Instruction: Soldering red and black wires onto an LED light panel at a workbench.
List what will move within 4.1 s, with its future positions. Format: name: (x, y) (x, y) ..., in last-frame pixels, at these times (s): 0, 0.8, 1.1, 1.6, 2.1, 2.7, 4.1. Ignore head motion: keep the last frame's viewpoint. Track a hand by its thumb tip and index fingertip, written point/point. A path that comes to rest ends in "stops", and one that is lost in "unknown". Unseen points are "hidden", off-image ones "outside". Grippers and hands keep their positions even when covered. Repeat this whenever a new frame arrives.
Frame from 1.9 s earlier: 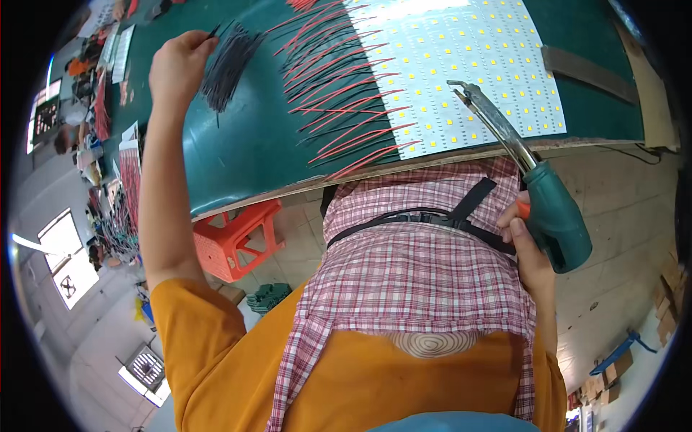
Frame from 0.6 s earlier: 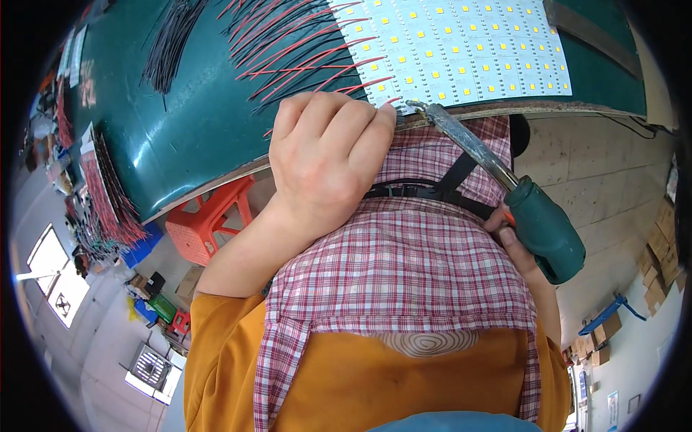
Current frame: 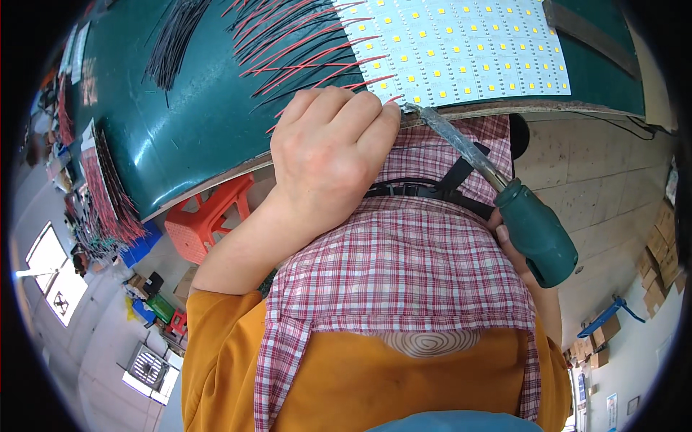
green soldering gun: (517, 200) (518, 182) (531, 180) (520, 168) (527, 167) (520, 152) (527, 146)
small bunch of black wires: (401, 109) (399, 87) (397, 90) (389, 74) (390, 74) (384, 56) (377, 52)
left hand: (375, 121)/(392, 108) (376, 104)/(386, 89) (375, 106)/(383, 89) (362, 90)/(380, 74) (367, 90)/(376, 74) (359, 78)/(371, 59) (348, 70)/(366, 53)
right hand: (497, 220)/(498, 212) (495, 218)/(500, 199) (492, 219)/(492, 201) (485, 204)/(483, 198) (486, 208)/(484, 190) (485, 196)/(479, 189) (486, 192)/(481, 186)

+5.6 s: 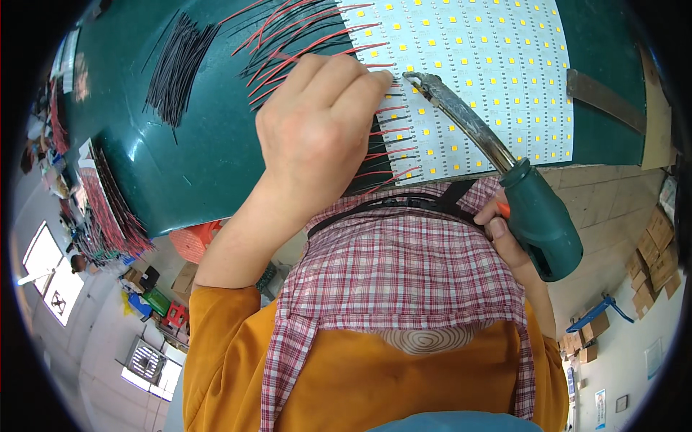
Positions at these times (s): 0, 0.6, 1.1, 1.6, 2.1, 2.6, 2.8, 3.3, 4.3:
green soldering gun: (522, 178) (514, 175) (524, 185) (530, 187) (528, 168) (525, 171) (547, 168) (544, 155) (539, 162)
small bunch of black wires: (393, 79) (396, 75) (396, 85) (403, 88) (397, 63) (402, 65) (401, 65) hidden hidden
left hand: (365, 95)/(379, 80) (371, 99)/(383, 82) (368, 96)/(387, 88) (379, 110)/(389, 90) (370, 84)/(384, 69) (377, 92)/(388, 70) (378, 89)/(385, 70) (164, 56)/(160, 38) (223, 89)/(227, 84)
right hand: (483, 217)/(479, 216) (485, 211)/(481, 206) (484, 223)/(479, 226) (485, 228)/(480, 225) (485, 212)/(482, 209) (484, 218)/(484, 213) (503, 212)/(499, 201) (507, 202)/(511, 173) (500, 205)/(505, 173)

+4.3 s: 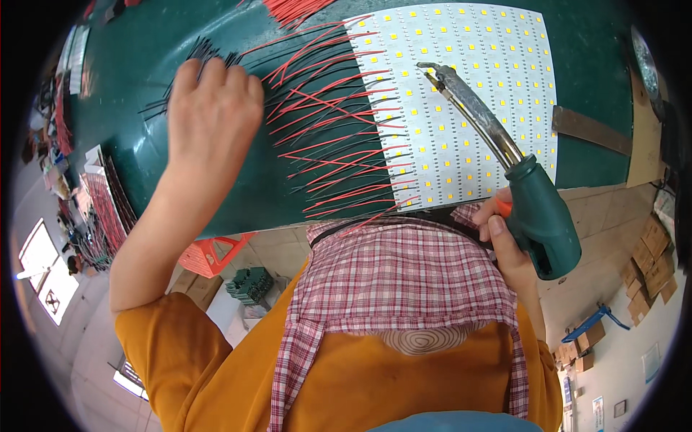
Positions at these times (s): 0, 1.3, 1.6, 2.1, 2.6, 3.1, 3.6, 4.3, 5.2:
green soldering gun: (527, 176) (534, 183) (523, 172) (513, 171) (523, 156) (511, 147) (535, 144) (529, 157) (541, 154)
small bunch of black wires: (158, 106) (395, 82) (388, 75) (393, 66) (391, 69) (387, 52) (383, 53) (417, 52) (411, 47)
left hand: (234, 100)/(238, 95) (369, 99)/(383, 84) (363, 89)/(373, 76) (369, 84)/(377, 70) (367, 84)/(375, 69) (364, 71)/(373, 55) (359, 67)/(370, 53) (391, 63)/(405, 54) (370, 64)/(380, 57)
right hand: (489, 217)/(494, 187) (483, 230)/(481, 214) (481, 223)/(475, 215) (474, 223)/(470, 212) (483, 212)/(477, 205) (475, 208)/(472, 191) (493, 201)/(499, 170) (489, 215)/(487, 204) (498, 209)/(503, 181)

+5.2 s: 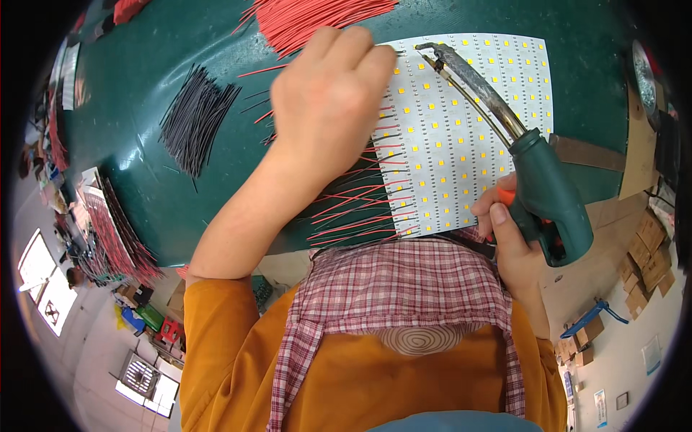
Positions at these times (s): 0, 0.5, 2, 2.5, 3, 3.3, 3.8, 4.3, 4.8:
green soldering gun: (531, 151) (512, 165) (514, 184) (536, 176) (521, 173) (533, 171) (537, 167) (520, 163) (529, 191)
small bunch of black wires: (398, 53) (388, 74) (398, 86) (393, 82) hidden hidden hidden hidden hidden
left hand: (358, 72)/(367, 65) (361, 85)/(375, 75) (369, 106)/(386, 88) (373, 104)/(383, 87) outside outside outside outside (263, 62)/(274, 53)
right hand: (491, 208)/(494, 180) (478, 219)/(478, 197) (475, 229)/(472, 222) (489, 220)/(492, 196) (487, 216)/(493, 189) (494, 214)/(500, 186) (496, 211)/(504, 182) (483, 208)/(489, 180) (486, 222)/(491, 193)

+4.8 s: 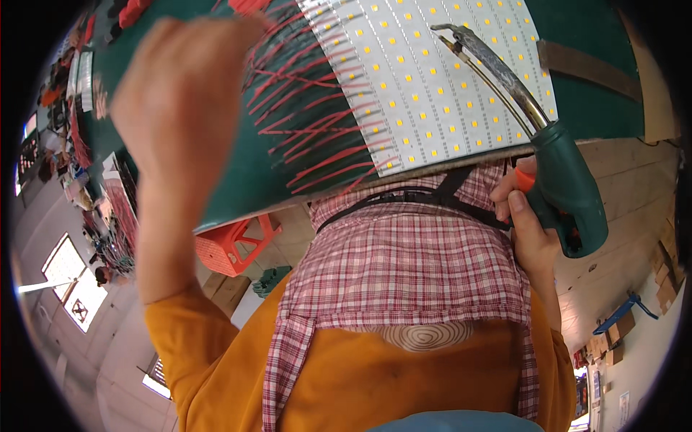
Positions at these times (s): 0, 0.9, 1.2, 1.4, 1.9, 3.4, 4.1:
green soldering gun: (552, 143) (521, 175) (516, 176) (532, 172) (521, 165) (531, 154) (517, 145)
small bunch of red wires: hidden (394, 90) (394, 92) (398, 91) (393, 79) (395, 72) (388, 55)
left hand: (221, 31)/(229, 20) (376, 109)/(382, 91) (375, 109)/(383, 93) (377, 110)/(385, 94) (365, 92)/(383, 80) (366, 86)/(384, 72) (365, 77)/(378, 58)
right hand: (504, 185)/(507, 149) (486, 213)/(484, 208) (488, 214)/(488, 201) (493, 213)/(491, 202) (489, 203)/(484, 201) (496, 199)/(494, 177) (485, 191)/(485, 179)

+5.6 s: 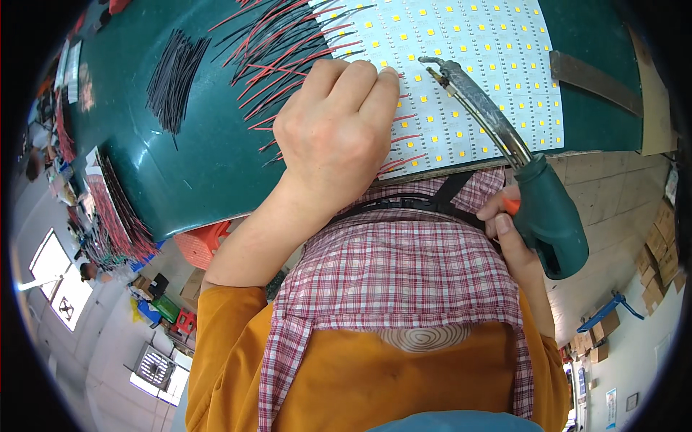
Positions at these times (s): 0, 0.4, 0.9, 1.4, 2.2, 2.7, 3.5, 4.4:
green soldering gun: (535, 175) (522, 162) (517, 187) (521, 175) (539, 165) (534, 164) (524, 163) (536, 178)
small bunch of red wires: hidden hidden hidden hidden hidden hidden (366, 56) (395, 73)
left hand: (375, 98)/(389, 76) (365, 94)/(378, 75) (378, 106)/(392, 82) (381, 102)/(392, 87) outside outside (331, 62)/(346, 46) (374, 84)/(378, 71)
right hand: (490, 215)/(488, 200) (486, 206)/(482, 197) (488, 219)/(485, 218) (490, 217)/(491, 188) (500, 211)/(506, 179) (496, 209)/(503, 176) (487, 209)/(483, 197) (487, 218)/(484, 209)

